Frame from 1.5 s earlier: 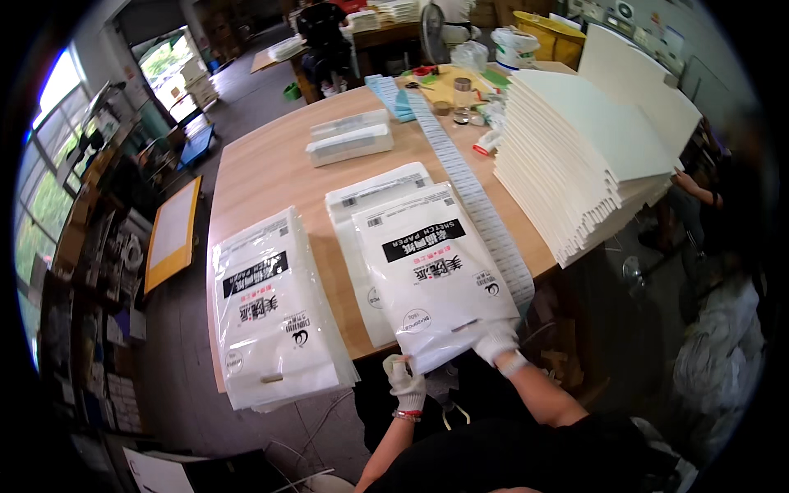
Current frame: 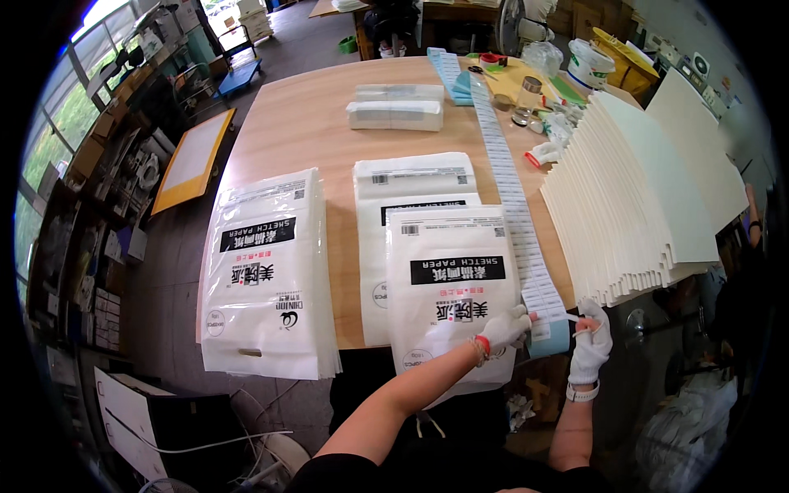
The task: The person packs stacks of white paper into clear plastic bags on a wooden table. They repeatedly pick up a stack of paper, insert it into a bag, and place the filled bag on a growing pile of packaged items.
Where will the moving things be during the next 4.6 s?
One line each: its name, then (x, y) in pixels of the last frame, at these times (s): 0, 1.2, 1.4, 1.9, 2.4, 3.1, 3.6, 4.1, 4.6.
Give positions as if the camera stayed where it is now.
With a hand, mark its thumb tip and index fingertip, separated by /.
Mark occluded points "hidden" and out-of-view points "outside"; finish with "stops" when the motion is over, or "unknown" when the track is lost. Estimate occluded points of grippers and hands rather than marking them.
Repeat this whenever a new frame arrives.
printed plastic sketch paper bag: (451, 296) (457, 305) (457, 306) (455, 308) (319, 256) (265, 268) stops
printed plastic sketch paper bag: (380, 234) (380, 234) (380, 234) (380, 234) (380, 234) (380, 234) (380, 234) (380, 234) (426, 249)
stack of white paper sheets: hidden hidden hidden hidden hidden (686, 189) (702, 213) (611, 296) (565, 326)
long strip of sticker labels: (509, 197) (506, 173) stops
small white sticker label: (572, 318) (419, 233) (419, 235) (415, 230) hidden hidden hidden hidden hidden
left hand: (530, 316)/(526, 315) (412, 390)/(407, 386) (413, 390)/(408, 387) (410, 393)/(413, 397) (265, 371)/(255, 359) (293, 387)/(295, 384) (586, 348)/(591, 341) (518, 393)/(526, 330) (441, 304)/(433, 301)
right hand: (577, 327)/(578, 320) (426, 226)/(426, 229) (426, 227)/(427, 230) (468, 248)/(472, 235) (393, 307)/(386, 303) (641, 258)/(652, 247) (698, 275)/(701, 284) (596, 379)/(580, 341) (547, 385)/(558, 372)

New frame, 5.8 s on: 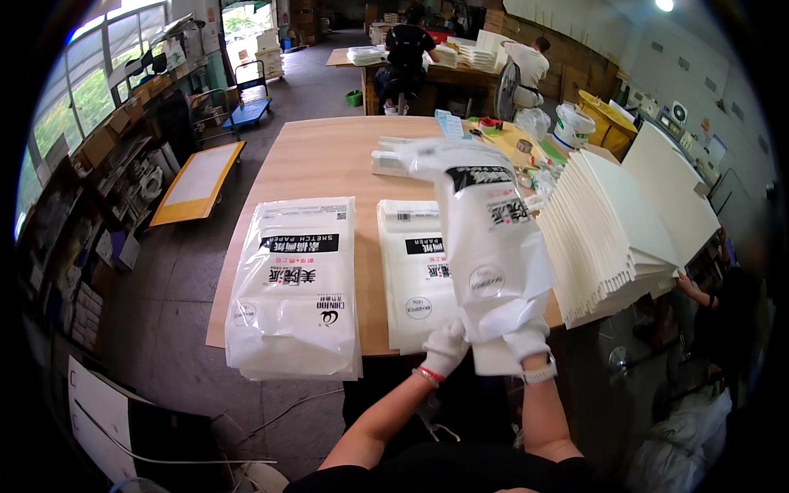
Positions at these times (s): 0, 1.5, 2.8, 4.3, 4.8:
printed plastic sketch paper bag: (491, 240) (449, 309) (449, 309) (458, 307) (294, 273)
long strip of sticker labels: hidden (501, 241) (500, 215) stops
left hand: (467, 332)/(460, 329) (491, 356)/(491, 355) (385, 399)/(380, 397) (431, 357)/(433, 354) (221, 330)/(231, 323)
right hand: (501, 326)/(506, 305) (539, 342)/(537, 335) (424, 246)/(422, 247) (502, 354)/(497, 352) (338, 314)/(346, 316)

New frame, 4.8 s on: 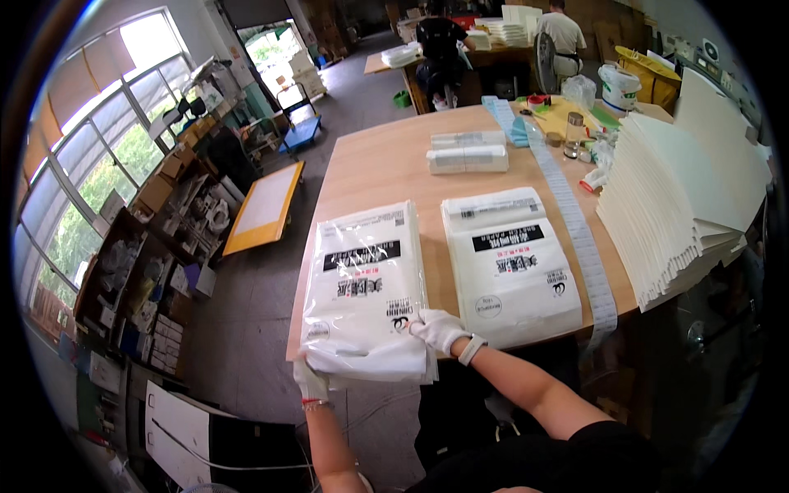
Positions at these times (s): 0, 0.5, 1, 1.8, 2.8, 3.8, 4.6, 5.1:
printed plastic sketch paper bag: (510, 264) (510, 264) (510, 264) (510, 264) (528, 267) (531, 245) (528, 288) (520, 293)
stack of white paper sheets: hidden (693, 162) (691, 166) (630, 288) (561, 349) (545, 281) hidden hidden
left hand: (300, 350)/(309, 343) (419, 400)/(421, 395) (621, 316)/(618, 311) (583, 367)/(587, 340) (535, 249)/(534, 252) (520, 335)/(520, 326) (521, 375)/(519, 373) (481, 367)/(485, 371)
right hand: (410, 323)/(419, 324) (688, 226)/(696, 202) (701, 208)/(698, 177) (621, 346)/(629, 340) (573, 368)/(584, 364) (543, 268)/(540, 265) (540, 348)/(537, 343) (587, 338)/(592, 339)

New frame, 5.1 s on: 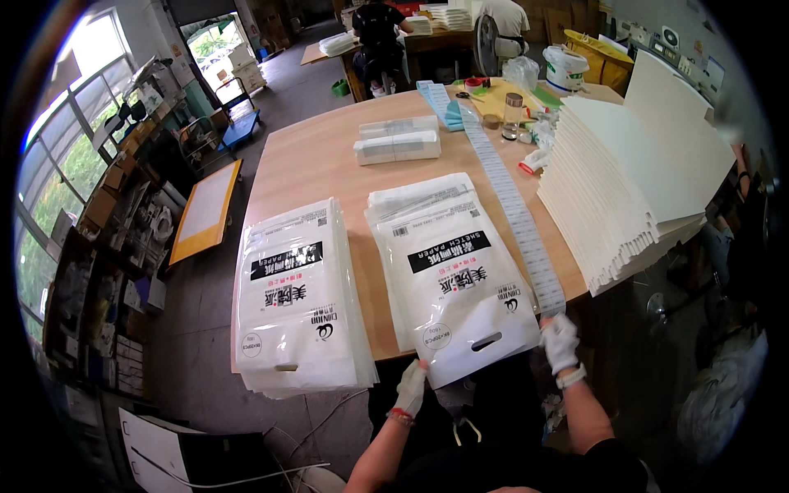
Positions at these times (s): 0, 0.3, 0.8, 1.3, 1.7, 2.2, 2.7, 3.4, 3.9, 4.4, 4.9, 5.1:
printed plastic sketch paper bag: (460, 283) (463, 297) (457, 301) (459, 301) (459, 301) (459, 301) (459, 301) (456, 296) (456, 297) (298, 278) (294, 291) (295, 292)
long strip of sticker labels: (502, 185) (502, 185) (517, 208) (524, 205) (512, 199) (496, 180) stops
small white sticker label: hidden hidden hidden hidden (570, 322) (440, 252) (418, 247) (416, 246) (409, 243) hidden hidden hidden
left hand: (423, 362)/(429, 366) (416, 372)/(417, 376) (432, 377)/(423, 365) (555, 316)/(554, 320) (557, 313)/(556, 317) (441, 384)/(439, 376) (416, 406)/(415, 396) (435, 398)/(430, 395) (439, 379)/(445, 371) (243, 363)/(245, 344) (348, 388)/(346, 385) (431, 347)/(426, 337)
right hand: (535, 329)/(540, 329) (529, 345)/(533, 353) (555, 325)/(563, 321) (573, 324)/(571, 310) (578, 324)/(578, 317) (448, 247)/(445, 251) (425, 239)/(425, 243) (422, 244)/(425, 244) (514, 295)/(519, 290) (372, 314)/(373, 316) (348, 320)/(358, 318) (430, 315)/(428, 308)

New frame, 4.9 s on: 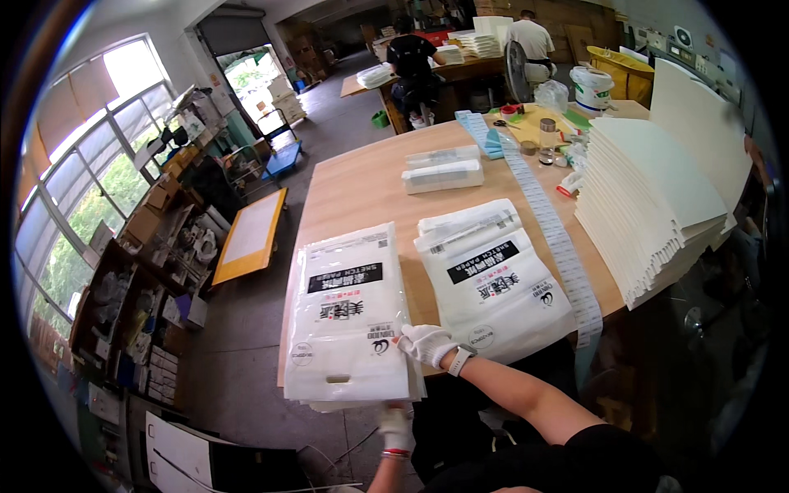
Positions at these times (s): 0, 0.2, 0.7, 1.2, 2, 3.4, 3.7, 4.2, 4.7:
printed plastic sketch paper bag: (496, 285) (496, 285) (489, 275) (505, 273) (492, 274) (516, 260) (530, 244) (517, 293) (520, 303)
stack of white paper sheets: hidden (662, 163) (665, 164) (651, 259) (629, 297) (555, 337) (557, 333) (531, 349) hidden
left hand: (394, 405)/(392, 402) (478, 363)/(473, 353) (500, 291)/(492, 275) (627, 305)/(633, 287) (514, 319)/(507, 320) (573, 302)/(578, 289) (489, 311)/(485, 297) (508, 381)/(504, 380) (524, 380)/(520, 379)
right hand: (399, 338)/(409, 336) (479, 330)/(476, 324) (683, 220)/(686, 205) (686, 310)/(690, 291) (620, 353)/(627, 338) (559, 341)/(565, 332) (571, 348)/(573, 342) (550, 350)/(542, 344) (530, 372)/(533, 358)

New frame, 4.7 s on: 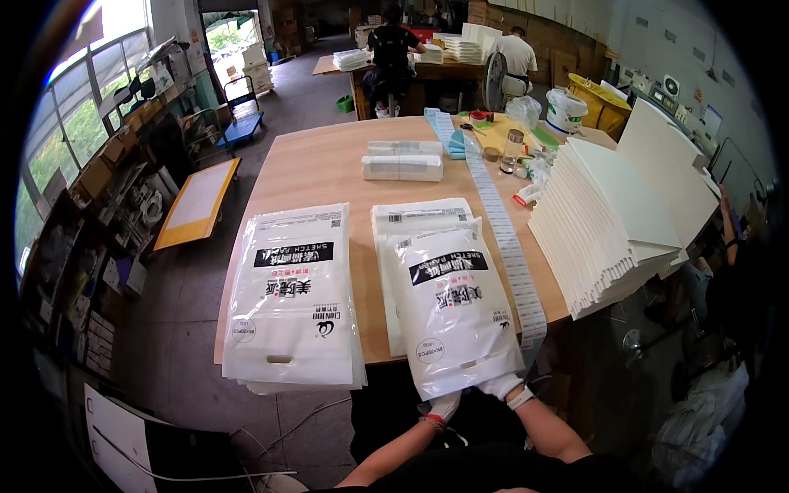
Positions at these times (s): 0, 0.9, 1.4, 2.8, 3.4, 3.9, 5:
printed plastic sketch paper bag: (456, 302) (438, 312) (442, 309) (442, 309) (442, 309) (445, 308) (284, 296)
long strip of sticker labels: (493, 207) (493, 207) (505, 226) (487, 209) stops
left hand: (458, 378)/(454, 376) (402, 410)/(403, 405) (527, 340)/(529, 342) (388, 408)/(387, 405) (393, 407)/(391, 405) (419, 390)/(421, 386) (217, 340)/(206, 341)
right hand: (466, 369)/(469, 355) (541, 350)/(543, 347) (546, 339)/(548, 326) (411, 251)/(411, 252) (413, 249)/(414, 252) (423, 247)/(432, 242) (327, 312)/(343, 307)

